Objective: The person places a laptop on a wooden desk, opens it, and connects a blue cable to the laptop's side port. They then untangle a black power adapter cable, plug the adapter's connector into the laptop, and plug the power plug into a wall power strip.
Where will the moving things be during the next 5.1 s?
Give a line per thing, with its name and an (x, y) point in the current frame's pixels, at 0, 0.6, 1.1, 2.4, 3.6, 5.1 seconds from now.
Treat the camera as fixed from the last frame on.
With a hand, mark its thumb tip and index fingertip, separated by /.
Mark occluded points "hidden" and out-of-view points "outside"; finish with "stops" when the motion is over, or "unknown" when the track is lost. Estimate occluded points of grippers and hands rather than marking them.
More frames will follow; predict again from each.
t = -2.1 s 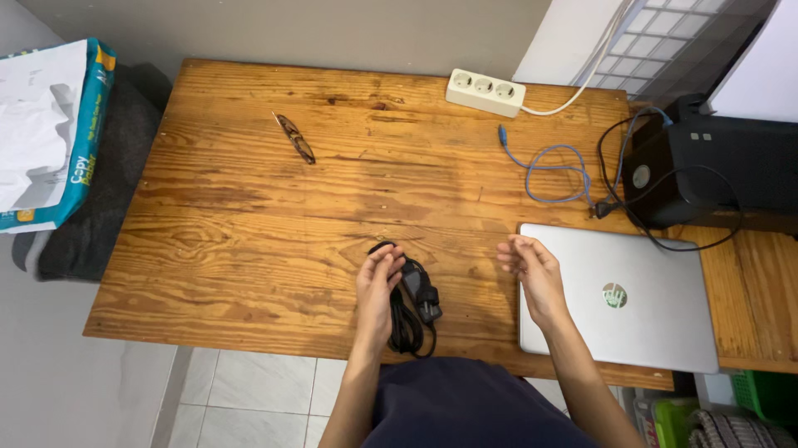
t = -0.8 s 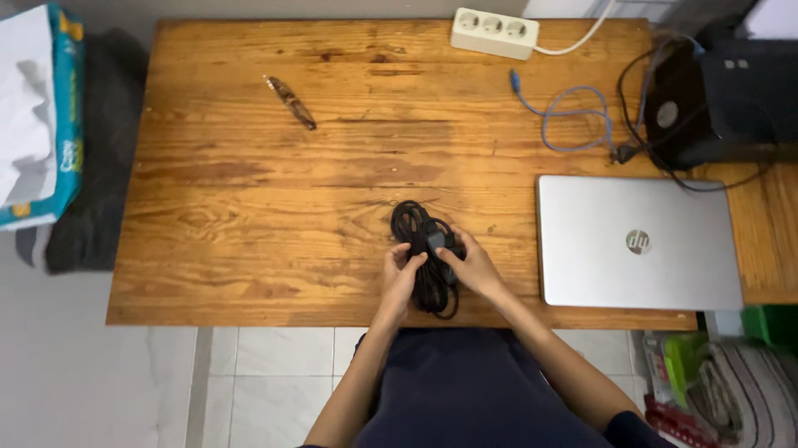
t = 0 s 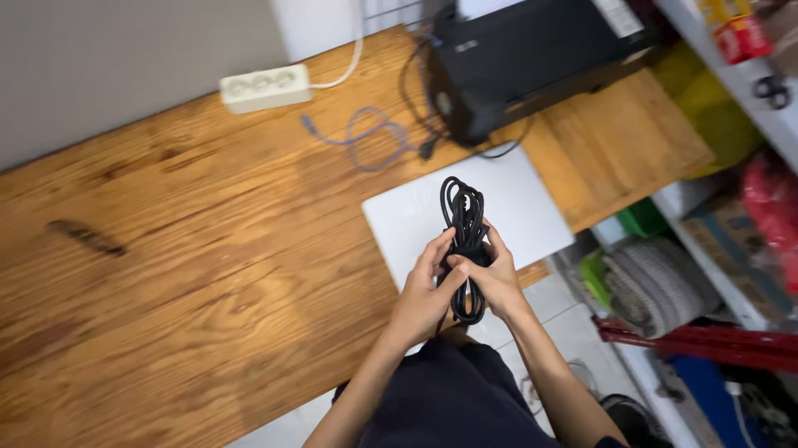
black power adapter with coiled cable: (466, 246) (593, 165) (586, 158) (583, 165) stops
silver HP laptop: (464, 224) (464, 224) (464, 224) (468, 224) (422, 260) (312, 281)
left hand: (464, 267)/(452, 230) (605, 179)/(574, 163) (589, 163)/(573, 157) (421, 249)/(385, 249) (376, 279)/(315, 280) (260, 307)/(200, 309)
right hand: (454, 258)/(474, 216) (580, 174)/(604, 141) (576, 161)/(599, 123) (529, 212)/(548, 182) (483, 232)/(505, 213) (377, 248)/(395, 234)

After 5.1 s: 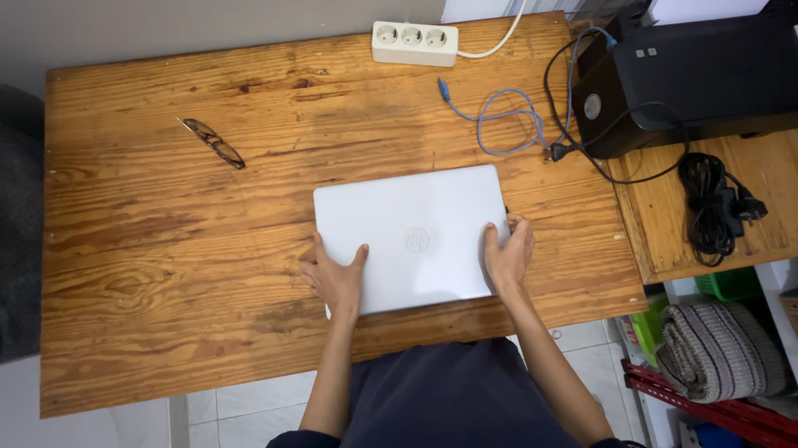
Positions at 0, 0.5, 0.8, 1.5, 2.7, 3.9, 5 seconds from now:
silver HP laptop: (415, 240) (411, 240) (414, 235) (417, 240) (421, 248) (417, 197) (444, 192)
left hand: (367, 250)/(313, 236) (380, 257)/(336, 236) (389, 261)/(347, 236) (406, 316)/(343, 298) (394, 313)/(323, 308) (434, 215)/(413, 181) (545, 212)/(541, 204)
right hand: (490, 227)/(510, 218) (478, 236)/(497, 217) (472, 244)/(488, 218) (438, 312)/(435, 280) (447, 276)/(447, 281) (455, 148)/(446, 130) (608, 144)/(604, 128)

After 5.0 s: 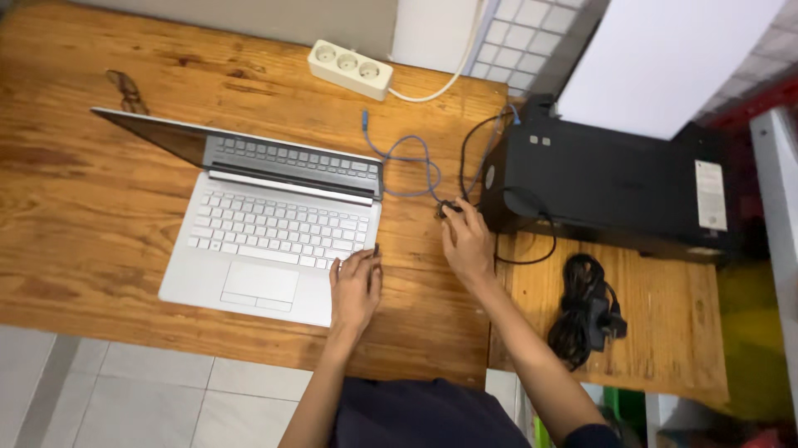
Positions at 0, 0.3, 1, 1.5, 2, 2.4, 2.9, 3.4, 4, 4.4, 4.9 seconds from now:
silver HP laptop: (277, 218) (277, 218) (278, 208) (285, 205) (248, 196) (232, 192) (236, 196) (236, 213) stops
blue USB cable: (411, 165) (411, 165) (411, 165) (411, 165) (411, 165) (411, 165) (411, 165) (411, 165) (418, 186) (418, 220) (422, 187)
left hand: (376, 270)/(378, 261) (372, 271)/(374, 260) (231, 246)/(217, 234) (197, 235)/(168, 221) (141, 223)/(119, 213) (124, 219)/(102, 212) (140, 221)/(106, 212) (332, 238)/(334, 224) (382, 181)/(383, 183) (382, 185)/(393, 183) (391, 199)/(392, 195)
right hand: (446, 223)/(447, 207) (414, 197)/(416, 179) (362, 266)/(371, 243) (357, 255)/(364, 249) (320, 239)/(327, 236) (296, 233)/(309, 225) (305, 241)/(319, 228) (417, 184)/(435, 160) (436, 192)/(437, 188) (449, 228)/(447, 219) (460, 185)/(457, 177)

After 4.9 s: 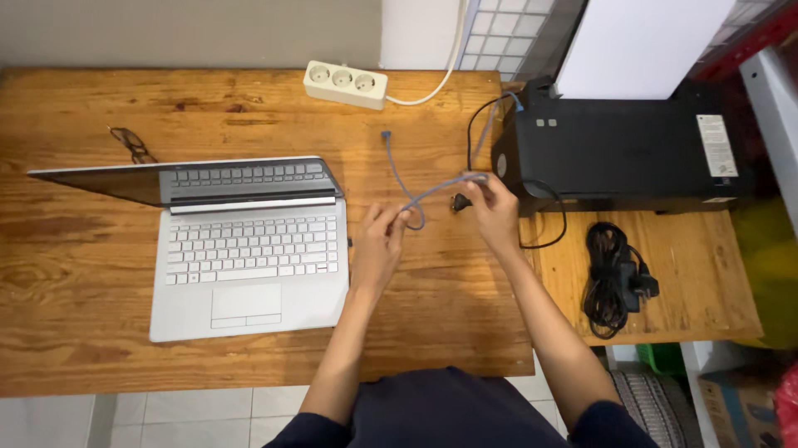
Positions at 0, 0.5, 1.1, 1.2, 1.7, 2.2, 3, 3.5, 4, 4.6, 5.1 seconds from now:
blue USB cable: (430, 193) (408, 202) (421, 184) (417, 174) (426, 165) (431, 162) (441, 164) (433, 171) (415, 166) (449, 169) (501, 181)
left hand: (407, 214)/(406, 209) (373, 224)/(381, 220) (394, 196)/(399, 187) (388, 186)/(394, 181) (394, 168)/(397, 165) (399, 161)/(402, 162) (410, 153)/(411, 155) (397, 157)/(404, 156) (381, 162)/(386, 157) (428, 179)/(436, 173) (482, 204)/(485, 189)
right hand: (469, 185)/(465, 178) (434, 215)/(427, 206) (487, 155)/(482, 148) (502, 130)/(499, 123) (510, 102)/(517, 107) (509, 97)/(517, 97) (503, 96)/(512, 98) (499, 93)/(504, 79) (431, 166)/(428, 165) (471, 182)/(477, 166) (482, 221)/(473, 222)

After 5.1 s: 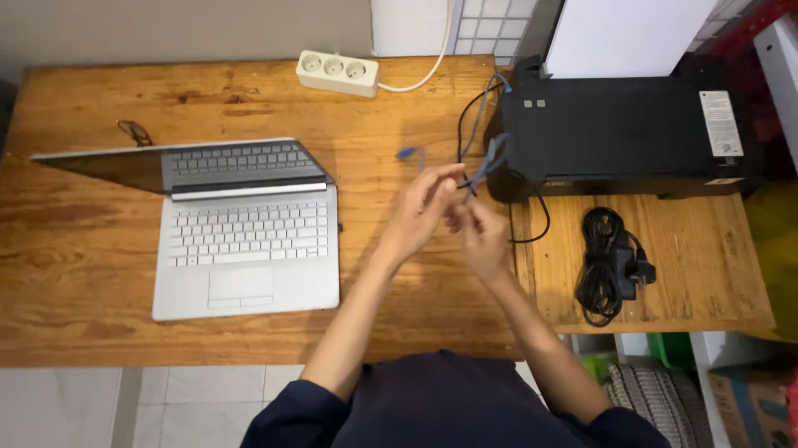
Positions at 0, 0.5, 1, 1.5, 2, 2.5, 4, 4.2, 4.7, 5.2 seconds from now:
blue USB cable: (484, 168) (527, 204) (516, 262) (526, 260) (520, 261) (519, 250) (465, 226) (460, 225) (458, 221) (453, 212)
left hand: (455, 189)/(461, 175) (420, 245)/(429, 238) (411, 270)/(427, 248) (420, 291)/(431, 269) (388, 300)/(390, 284) (375, 262)/(378, 254) (361, 277)/(334, 272) (359, 277)/(330, 272) stops
right hand: (459, 207)/(452, 208) (522, 225)/(507, 228) (497, 313)/(513, 320) (407, 250)/(413, 260) (400, 248)/(394, 247) (385, 256)/(384, 257) (368, 251)/(367, 243) (362, 250)/(362, 242) stops

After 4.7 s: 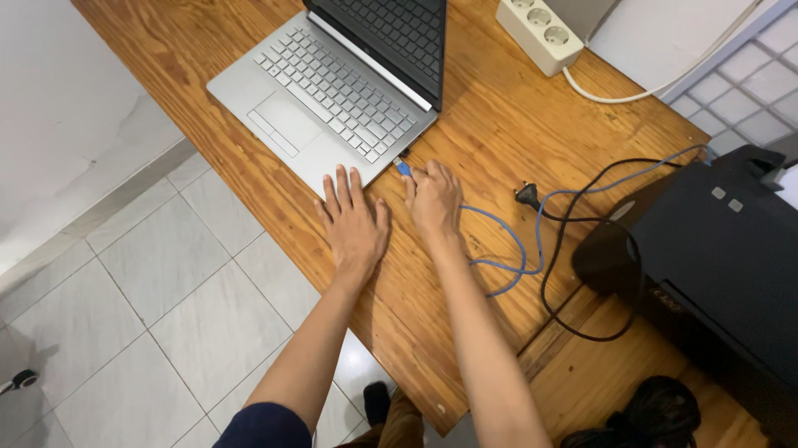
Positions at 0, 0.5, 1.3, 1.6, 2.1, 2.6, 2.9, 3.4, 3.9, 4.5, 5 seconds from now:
black power adapter with coiled cable: (648, 418) (648, 418) (648, 418) (648, 418) (648, 418) (648, 418) (648, 418) (648, 418) outside outside outside
blue USB cable: (521, 253) (526, 239) (527, 237) (522, 238) (522, 238) (503, 270) (476, 244) (513, 240) stops
left hand: (380, 200)/(350, 170) (380, 203)/(351, 172) (382, 205)/(355, 174) (378, 202)/(353, 171) (461, 294)/(469, 267) (469, 304)/(465, 293) (430, 256)/(430, 249) (503, 313)/(519, 304) (564, 412)/(581, 418) outside outside/(661, 447)
right hand: (405, 178)/(411, 173) (404, 176)/(413, 173) (404, 175)/(411, 165) (423, 215)/(430, 192) (472, 311)/(483, 289) (510, 350)/(512, 330) (508, 333)/(513, 318) (645, 443)/(659, 436) (638, 441)/outside outside outside

